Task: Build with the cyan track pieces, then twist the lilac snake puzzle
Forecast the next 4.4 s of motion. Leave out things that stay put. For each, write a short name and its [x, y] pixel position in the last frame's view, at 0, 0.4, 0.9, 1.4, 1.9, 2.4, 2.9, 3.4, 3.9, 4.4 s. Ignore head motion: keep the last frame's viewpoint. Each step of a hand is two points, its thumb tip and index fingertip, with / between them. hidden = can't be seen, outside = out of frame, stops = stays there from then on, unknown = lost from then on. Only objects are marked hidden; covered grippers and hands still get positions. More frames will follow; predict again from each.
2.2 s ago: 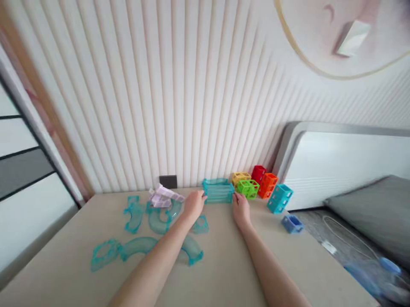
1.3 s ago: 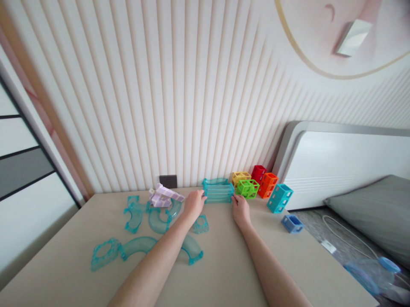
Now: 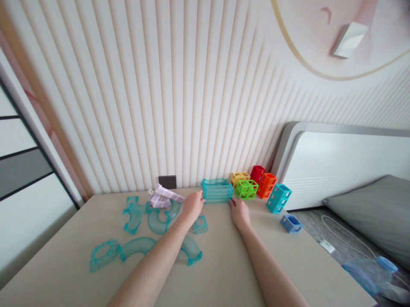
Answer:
curved cyan track half: [136, 246] [136, 246] [136, 246] [136, 246] [136, 246] [134, 246] [131, 246] [129, 246] [151, 243] [152, 244]
curved cyan track half: [190, 246] [190, 246] [190, 246] [190, 246] [190, 246] [190, 246] [190, 246] [184, 242] [188, 232] [190, 230]
left hand: [203, 201]/[204, 198] [205, 198]/[204, 200] [205, 198]/[204, 199] [203, 200]/[203, 201] [201, 196]/[201, 198] [167, 217]/[171, 215] [161, 249]/[165, 228] [160, 251]/[166, 234] [155, 253]/[156, 229] [159, 254]/[155, 242]
right hand: [231, 201]/[229, 205] [232, 197]/[230, 197] [231, 198]/[229, 200] [231, 201]/[229, 205] [231, 201]/[230, 203] [234, 200]/[231, 200] [191, 233]/[187, 232] [184, 249]/[177, 240] [188, 239]/[183, 228] [190, 238]/[186, 225]

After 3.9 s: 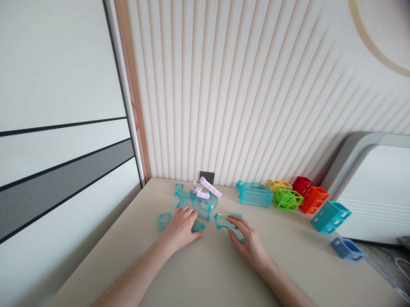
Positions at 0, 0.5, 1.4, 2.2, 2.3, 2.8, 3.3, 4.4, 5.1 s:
curved cyan track half: [195, 225] [196, 226] [190, 234] [197, 233] [198, 235] [206, 231] [206, 223] [206, 237] [203, 251]
curved cyan track half: [228, 224] [231, 223] [226, 216] [227, 216] [227, 217] [215, 238] [211, 226] [211, 236] [207, 253]
left hand: [200, 234]/[200, 214] [204, 235]/[199, 225] [197, 203]/[200, 214] [205, 212]/[203, 216] [207, 215]/[205, 218] [205, 212]/[214, 214] [202, 211]/[207, 205] [208, 216]/[211, 216] [212, 224]/[217, 228]
right hand: [231, 230]/[225, 219] [232, 229]/[228, 217] [220, 216]/[223, 207] [229, 216]/[227, 213] [229, 220]/[227, 216] [217, 238]/[214, 237] [210, 241]/[205, 222] [213, 230]/[212, 215] [214, 246]/[200, 241]

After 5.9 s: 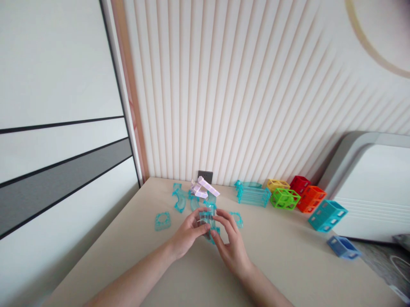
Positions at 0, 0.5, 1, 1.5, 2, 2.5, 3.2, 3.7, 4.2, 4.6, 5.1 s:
curved cyan track half: [206, 222] [209, 220] [206, 216] [205, 215] [205, 217] [204, 220] [204, 219] [202, 221] [201, 224] [207, 217] [205, 211]
curved cyan track half: [209, 221] [211, 219] [207, 215] [207, 215] [206, 217] [205, 219] [205, 219] [203, 221] [202, 224] [208, 217] [205, 210]
left hand: [210, 224]/[209, 211] [207, 217]/[207, 209] [199, 207]/[200, 201] [199, 210]/[201, 202] [199, 212]/[202, 204] [198, 215]/[200, 203] [191, 210]/[197, 201] [187, 207]/[194, 200] [188, 207]/[196, 200] [198, 210]/[207, 207] [207, 219]/[211, 218]
right hand: [214, 231]/[212, 219] [215, 227]/[214, 212] [216, 229]/[213, 215] [216, 230]/[211, 219] [215, 231]/[209, 219] [214, 232]/[208, 222] [215, 230]/[221, 208] [216, 236]/[215, 212] [214, 247]/[213, 220] [213, 236]/[217, 218] [208, 233]/[214, 218]

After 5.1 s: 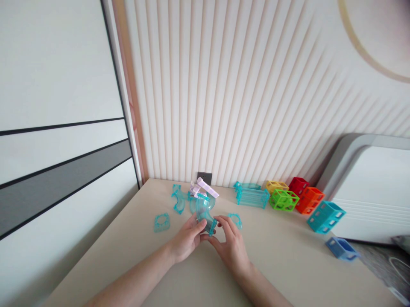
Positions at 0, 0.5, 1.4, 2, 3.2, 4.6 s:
curved cyan track half: [204, 212] [203, 213] [208, 231] [213, 213] [199, 229] [199, 229]
curved cyan track half: [204, 211] [204, 212] [208, 229] [213, 212] [199, 226] [199, 226]
left hand: [206, 220]/[210, 219] [203, 217]/[206, 221] [204, 229]/[212, 228] [209, 221]/[205, 209] [190, 235]/[190, 221] [187, 234]/[185, 213]
right hand: [207, 234]/[213, 219] [207, 239]/[211, 220] [222, 226]/[220, 212] [223, 218]/[228, 209] [208, 238]/[213, 228] [210, 235]/[215, 227]

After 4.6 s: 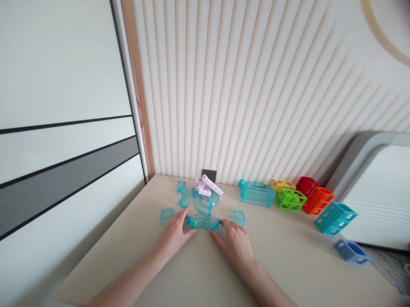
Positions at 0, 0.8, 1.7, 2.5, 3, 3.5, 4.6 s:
curved cyan track half: [201, 207] [201, 207] [201, 207] [206, 214] [208, 208] [211, 207] [210, 205]
right hand: [214, 230]/[219, 224] [214, 232]/[219, 225] [226, 235]/[207, 215] [217, 223]/[212, 216] [221, 212]/[216, 211] [227, 206]/[220, 211] [228, 209]/[220, 209]

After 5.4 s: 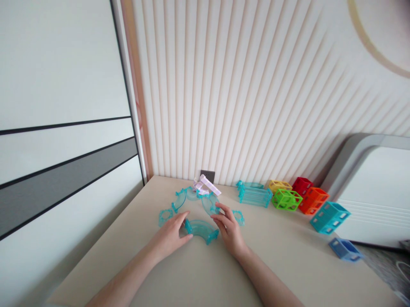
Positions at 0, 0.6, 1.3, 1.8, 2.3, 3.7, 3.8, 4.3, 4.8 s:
curved cyan track half: [208, 203] [210, 200] [210, 203] [209, 217] [210, 217] [210, 215] [210, 215] [210, 213] [207, 216]
right hand: [217, 218]/[210, 218] [217, 221]/[209, 223] [218, 223]/[208, 225] [220, 218]/[212, 215] [220, 217]/[212, 215] [225, 211]/[218, 212] [226, 211]/[219, 212] [228, 211]/[220, 211] [223, 217]/[217, 214]

